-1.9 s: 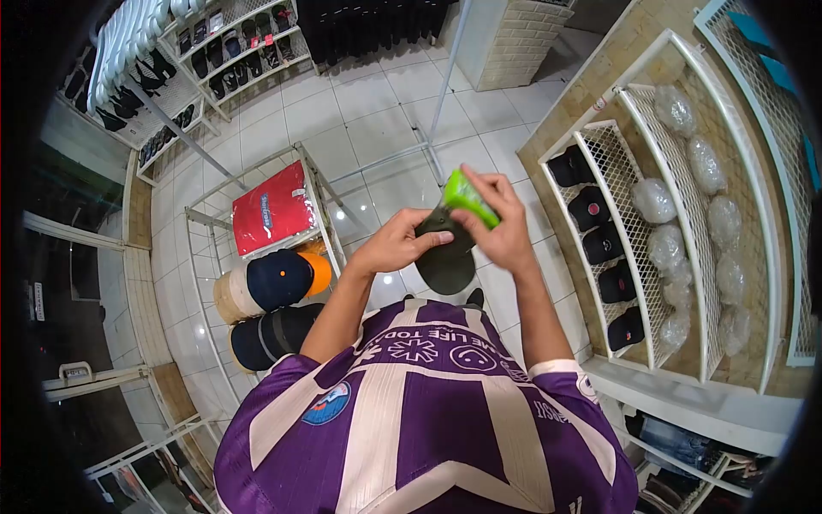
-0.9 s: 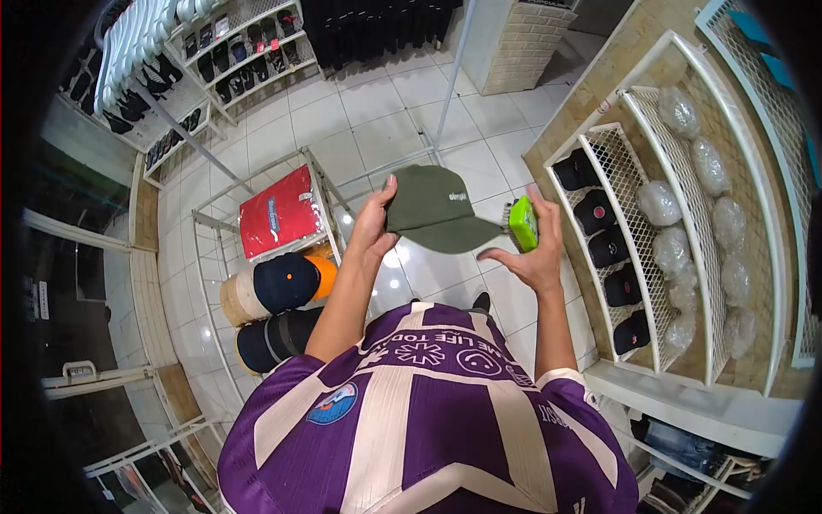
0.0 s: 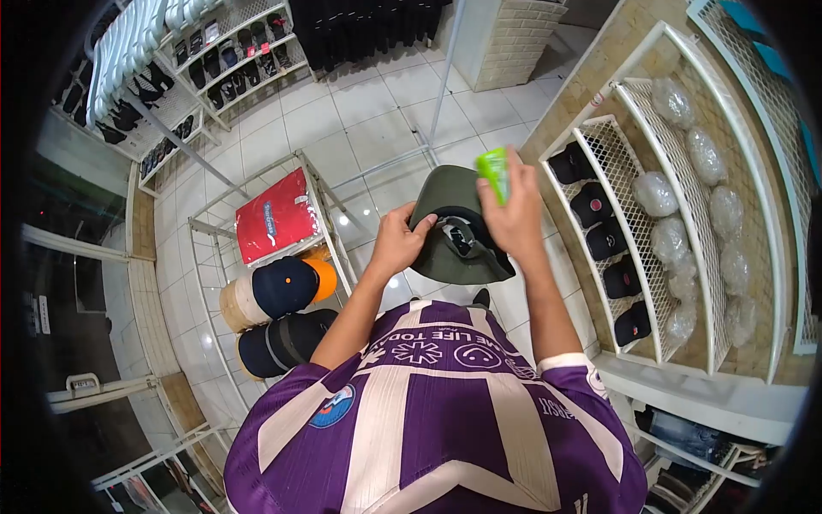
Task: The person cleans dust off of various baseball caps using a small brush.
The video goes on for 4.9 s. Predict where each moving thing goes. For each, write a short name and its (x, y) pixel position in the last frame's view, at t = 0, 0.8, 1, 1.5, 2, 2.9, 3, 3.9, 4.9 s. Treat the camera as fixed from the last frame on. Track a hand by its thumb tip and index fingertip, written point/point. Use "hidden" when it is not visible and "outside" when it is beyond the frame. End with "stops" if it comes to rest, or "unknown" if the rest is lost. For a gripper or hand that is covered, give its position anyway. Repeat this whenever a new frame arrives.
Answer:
olive green baseball cap: (456, 226) (470, 245) (456, 221) (451, 215) (448, 225) (437, 215) stops
small lime green brush: (495, 173) (466, 171) (483, 174) (477, 177) (469, 172) (457, 189) (465, 188) (462, 184) (469, 185)
left hand: (432, 218)/(429, 214) (449, 229)/(450, 213) (437, 213)/(438, 198) (442, 209)/(444, 211) (438, 215)/(438, 219) (429, 208)/(432, 211) (428, 209)/(432, 213) stops
right hand: (484, 180)/(510, 151) (456, 177)/(482, 156) (469, 179)/(496, 156) (466, 190)/(486, 153) (458, 186)/(472, 153) (449, 201)/(468, 168) (456, 201)/(471, 168) (450, 198)/(468, 165) (460, 200)/(475, 168)

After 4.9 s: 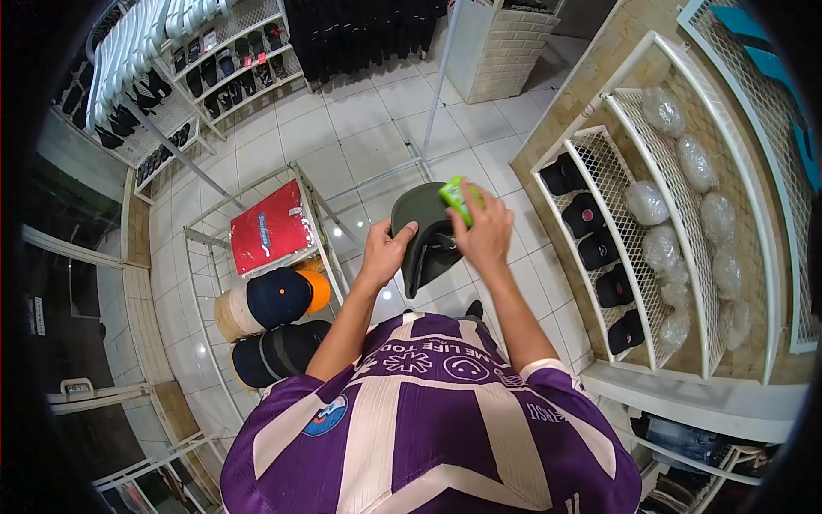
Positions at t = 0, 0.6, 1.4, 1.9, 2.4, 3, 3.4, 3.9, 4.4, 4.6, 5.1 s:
olive green baseball cap: (428, 234) (453, 222) (446, 247) (443, 255) (448, 246) (454, 236) (441, 199) (449, 229) (447, 246) (447, 251) (454, 238)
small lime green brush: (460, 198) (516, 198) (501, 179) (467, 194) (488, 196) (495, 196) (476, 203) (486, 205) (456, 194) (439, 206) (502, 188)
left hand: (415, 225)/(419, 224) (416, 220)/(419, 218) (423, 223)/(417, 226) (427, 226)/(419, 230) (423, 226)/(420, 221) (422, 227)/(422, 199) (420, 216)/(397, 185) (411, 216)/(431, 204) (431, 250)/(438, 210) (423, 247)/(431, 205) (424, 249)/(431, 212)
right hand: (451, 213)/(465, 181) (488, 212)/(508, 185) (478, 192)/(504, 156) (451, 205)/(484, 180) (471, 199)/(507, 183) (486, 196)/(518, 188) (471, 203)/(484, 186) (476, 222)/(489, 187) (441, 210)/(471, 174) (428, 222)/(452, 184) (480, 201)/(519, 174)

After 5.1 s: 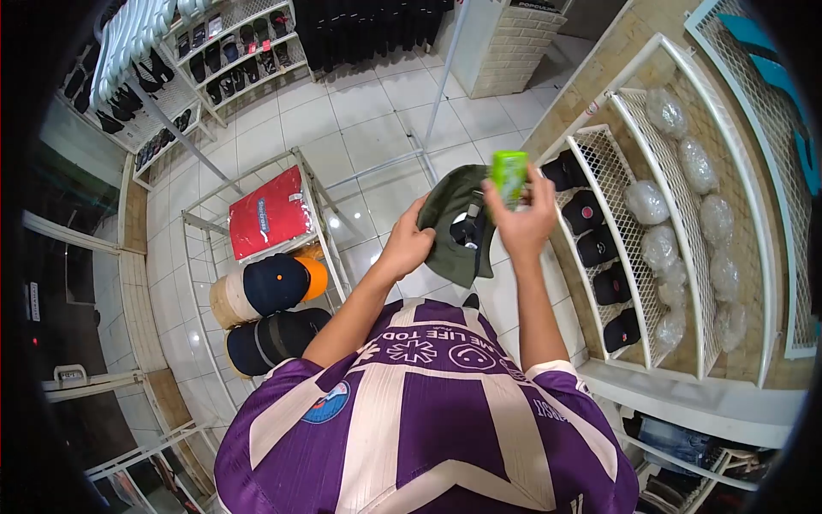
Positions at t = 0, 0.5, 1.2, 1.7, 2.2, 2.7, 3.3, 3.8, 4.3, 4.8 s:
olive green baseball cap: (459, 225) (479, 225) (571, 184) (647, 188) (619, 202) (590, 189) (580, 207) (586, 198) stops
small lime green brush: (509, 176) (518, 186) (689, 191) (745, 145) (754, 162) (754, 162) hidden hidden hidden hidden
left hand: (428, 234)/(436, 198) (448, 240)/(462, 211) (531, 186)/(536, 174) (620, 170)/(620, 165) (605, 165)/(600, 171) (572, 184)/(578, 196) (552, 199)/(557, 216) (568, 217)/(565, 224) (567, 212)/(564, 215) (564, 210)/(559, 211)
right hand: (487, 188)/(526, 163) (504, 194)/(531, 174) (687, 196)/(703, 188) (742, 144)/(748, 140) (628, 235)/(627, 226) (568, 241)/(576, 220) (568, 248)/(570, 229) (584, 229)/(586, 212) (583, 222)/(585, 206) (585, 215)/(587, 201)

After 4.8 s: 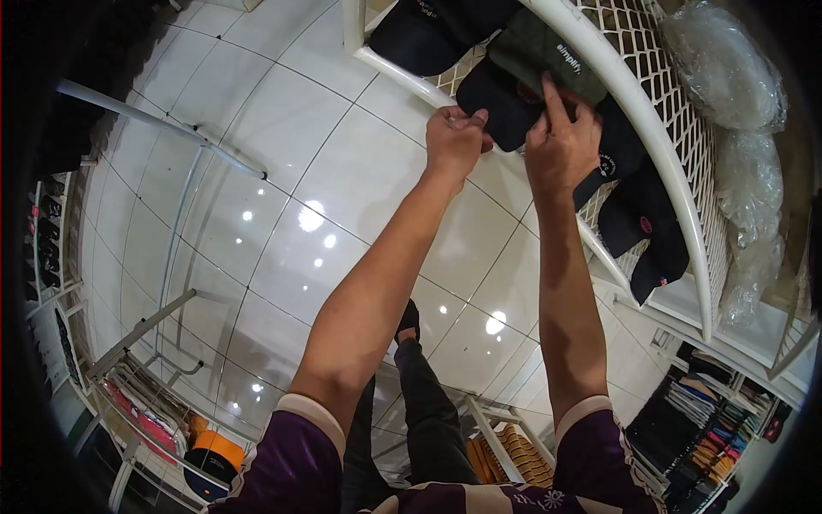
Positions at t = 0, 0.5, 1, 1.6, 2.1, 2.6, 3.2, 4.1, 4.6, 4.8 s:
black cap with colorful logo: hidden hidden hidden hidden (270, 477) (270, 477) (267, 477) outside hidden hidden
left hand: (484, 115)/(472, 121) (483, 108)/(473, 114) (501, 128)/(493, 136) (502, 125)/(495, 135) (390, 303)/(402, 306) outside/(256, 506) (276, 511)/outside unknown
right hand: (549, 113)/(544, 77) (548, 108)/(547, 76) (551, 105)/(552, 75) (552, 110)/(559, 82) (456, 292)/(469, 259) outside outside unknown

